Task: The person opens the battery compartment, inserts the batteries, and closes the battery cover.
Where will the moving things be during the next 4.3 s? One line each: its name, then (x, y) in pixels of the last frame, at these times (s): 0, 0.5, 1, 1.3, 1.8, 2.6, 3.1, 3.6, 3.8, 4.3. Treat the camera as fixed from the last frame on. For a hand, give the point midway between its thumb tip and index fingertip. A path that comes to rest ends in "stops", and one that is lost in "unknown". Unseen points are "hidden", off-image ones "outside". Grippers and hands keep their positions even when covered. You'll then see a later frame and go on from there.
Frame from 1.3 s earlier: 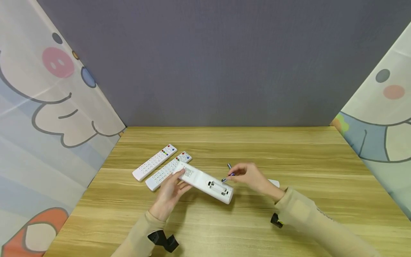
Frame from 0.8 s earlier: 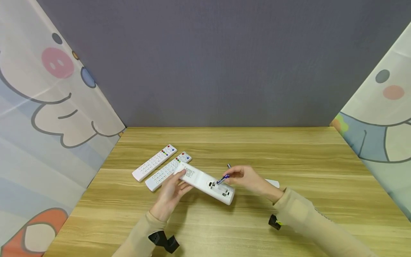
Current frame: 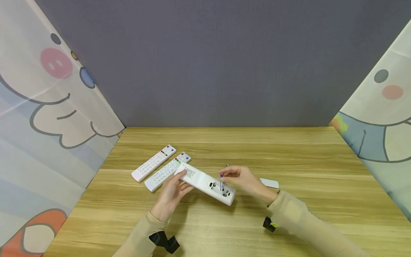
blue and silver battery: (222, 182) (220, 186) (220, 188) (221, 189) (221, 190) (221, 192) stops
right hand: (219, 180) (217, 184) (216, 188) (216, 191) (215, 196) (217, 200) stops

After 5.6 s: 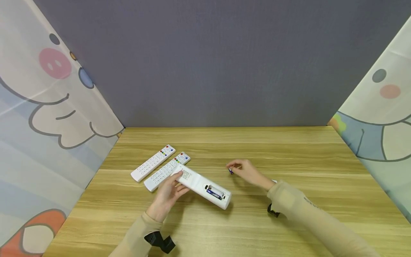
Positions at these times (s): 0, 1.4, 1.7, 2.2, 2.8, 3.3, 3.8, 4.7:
blue and silver battery: (230, 170) (228, 167) (228, 168) (228, 168) (227, 169) (226, 173) (223, 179) (220, 185)
right hand: (229, 170) (228, 171) (230, 173) (229, 173) (229, 174) (227, 179) (224, 185) (221, 191)

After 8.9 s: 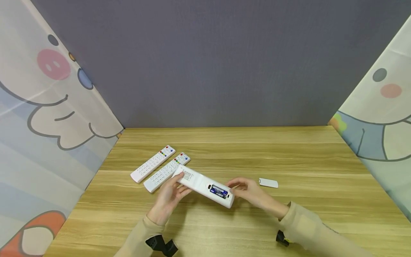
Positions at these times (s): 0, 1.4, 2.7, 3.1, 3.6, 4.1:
white battery cover: (268, 183) (266, 182) (265, 181) (262, 180) (257, 178) (251, 178)
right hand: (229, 192) (263, 184) (263, 185) (260, 184) (255, 182) (249, 181)

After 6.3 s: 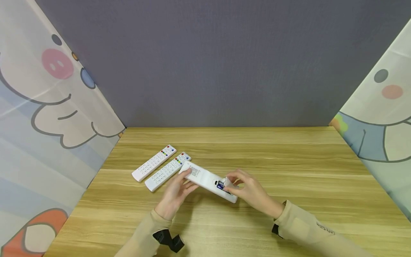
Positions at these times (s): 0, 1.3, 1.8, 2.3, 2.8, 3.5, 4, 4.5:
right hand: (225, 187) (223, 191) (221, 192) (221, 196) (221, 196) (228, 197) stops

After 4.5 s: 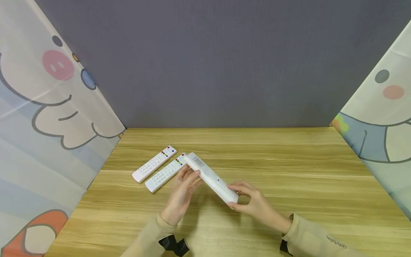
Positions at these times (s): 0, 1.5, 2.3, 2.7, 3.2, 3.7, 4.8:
white remote control: (211, 179) (211, 184) (197, 181) (192, 181) (189, 181) (187, 183) (188, 184)
white battery cover: (224, 186) (218, 200) hidden hidden hidden hidden hidden
left hand: (195, 170) (202, 173) (196, 171) (195, 175) (194, 177) (193, 181) (195, 183)
right hand: (228, 201) (224, 206) (248, 195) (255, 191) (262, 187) (264, 186) (266, 185)

